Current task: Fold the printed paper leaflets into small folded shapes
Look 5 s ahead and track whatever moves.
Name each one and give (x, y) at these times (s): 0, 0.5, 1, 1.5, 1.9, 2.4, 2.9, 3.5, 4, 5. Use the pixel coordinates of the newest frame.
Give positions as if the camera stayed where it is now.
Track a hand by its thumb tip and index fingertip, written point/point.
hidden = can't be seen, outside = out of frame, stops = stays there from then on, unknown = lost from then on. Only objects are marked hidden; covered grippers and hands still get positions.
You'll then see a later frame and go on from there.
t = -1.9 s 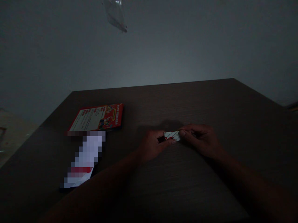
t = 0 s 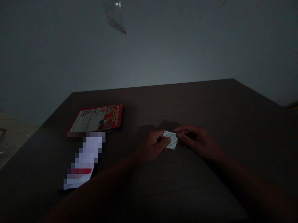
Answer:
folded red and white paper leaflet: (170, 139) (171, 135) (171, 135) (174, 133) (176, 133) (178, 139) (175, 143) (174, 140) (174, 139) (174, 137)
left hand: (171, 139)/(172, 143) (177, 150)/(170, 123) (177, 146)/(173, 127) (172, 137)/(174, 130) (171, 136)/(174, 133) (174, 141)/(177, 139) (175, 140)/(176, 142) (174, 137)/(174, 143) (174, 136)/(174, 143) (176, 139)/(169, 153)
right hand: (178, 136)/(175, 136) (179, 132)/(176, 133) (178, 131)/(176, 132) (182, 131)/(180, 132) (178, 137)/(176, 135) (178, 142)/(178, 144) (179, 141)/(178, 145) (179, 138)/(179, 146) (181, 137)/(185, 149) (180, 136)/(185, 149)

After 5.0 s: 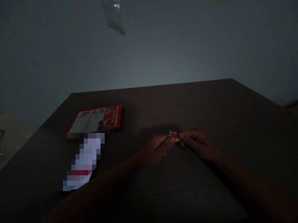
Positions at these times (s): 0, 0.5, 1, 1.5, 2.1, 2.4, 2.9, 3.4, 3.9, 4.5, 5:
folded red and white paper leaflet: (174, 137) (173, 136) (174, 140) (173, 145) (169, 140) (173, 132) (175, 137) (175, 136) (176, 140) (176, 138) (173, 140)
left hand: (175, 139)/(168, 153) (176, 142)/(172, 152) (175, 140)/(171, 153) (173, 137)/(170, 153) (170, 131)/(167, 149) (171, 132)/(167, 140) (172, 138)/(169, 138) (172, 137)/(172, 141) (174, 138)/(175, 145) (177, 142)/(172, 144) (169, 133)/(171, 138)
right hand: (179, 136)/(184, 148) (178, 140)/(179, 150) (178, 139)/(181, 153) (177, 140)/(182, 154) (176, 142)/(181, 152) (177, 140)/(171, 140) (176, 145)/(168, 134) (177, 137)/(179, 144) (178, 144)/(174, 146) (178, 134)/(178, 142) (176, 135)/(175, 139)

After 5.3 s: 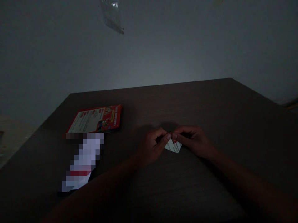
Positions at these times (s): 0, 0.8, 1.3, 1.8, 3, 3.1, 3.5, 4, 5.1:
folded red and white paper leaflet: (173, 144) (172, 138) (169, 134) (168, 129) (165, 132) (165, 133) (165, 133) (166, 133) (172, 141)
left hand: (171, 136)/(171, 143) (163, 130)/(165, 136) (158, 126)/(160, 131) (152, 123)/(153, 129) (151, 128)/(150, 131) (151, 129)/(150, 130) (151, 133)/(158, 131) (163, 138)/(162, 134) (170, 143)/(174, 141)
right hand: (173, 136)/(173, 141) (178, 128)/(177, 133) (180, 126)/(179, 128) (185, 123)/(185, 125) (177, 129)/(180, 132) (177, 129)/(180, 133) (177, 130)/(177, 129) (177, 136)/(173, 133) (177, 141)/(172, 142)

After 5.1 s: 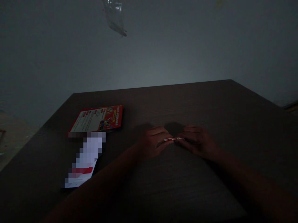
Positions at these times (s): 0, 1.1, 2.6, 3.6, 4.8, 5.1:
folded red and white paper leaflet: (174, 140) (172, 140) (169, 133) (169, 125) (172, 130) (169, 130)
left hand: (172, 143)/(175, 140) (172, 140)/(174, 139) (171, 138)/(166, 127) (170, 129)/(170, 131) (174, 134)/(177, 132) (169, 134)/(174, 132)
right hand: (178, 140)/(174, 141) (178, 141)/(171, 140) (177, 137)/(173, 134) (169, 137)/(165, 133) (177, 134)/(174, 122) (175, 133)/(173, 122)

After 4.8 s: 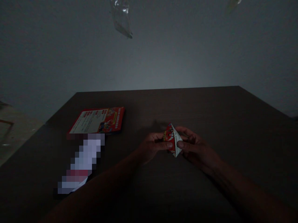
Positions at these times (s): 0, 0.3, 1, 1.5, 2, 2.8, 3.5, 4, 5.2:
folded red and white paper leaflet: (173, 139) (169, 139) (165, 134) (171, 139) (171, 145) (168, 144) (160, 137) (162, 134) (147, 117)
left hand: (174, 145)/(178, 142) (170, 145)/(175, 142) (171, 141)/(171, 139) (166, 143)/(172, 135) (168, 147)/(171, 141) (168, 145)/(171, 144) (162, 140)/(164, 136) (154, 133)/(155, 129) (151, 143)/(146, 146)
right hand: (178, 145)/(175, 131) (176, 144)/(175, 131) (175, 143)/(172, 140) (180, 145)/(173, 143) (177, 142)/(167, 141) (176, 141)/(164, 141) (175, 136)/(173, 135) (171, 145)/(170, 139) (149, 128)/(151, 128)

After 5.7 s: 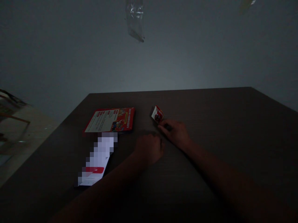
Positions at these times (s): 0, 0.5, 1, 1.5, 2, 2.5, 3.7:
flat red and white printed leaflet: (110, 121) (110, 121) (110, 121) (109, 121) (109, 120) (152, 130) (182, 141)
left hand: (163, 142)/(157, 143) (161, 143)/(155, 144) (137, 126)/(132, 125) (131, 124)/(126, 124) (127, 121)/(125, 123) (156, 148)/(156, 151) (178, 163)/(179, 151)
right hand: (160, 127)/(160, 127) (162, 131)/(164, 133) (161, 132)/(164, 134) (161, 132)/(163, 134) (161, 132)/(164, 134) (164, 136)/(163, 121) (203, 156)/(203, 156)

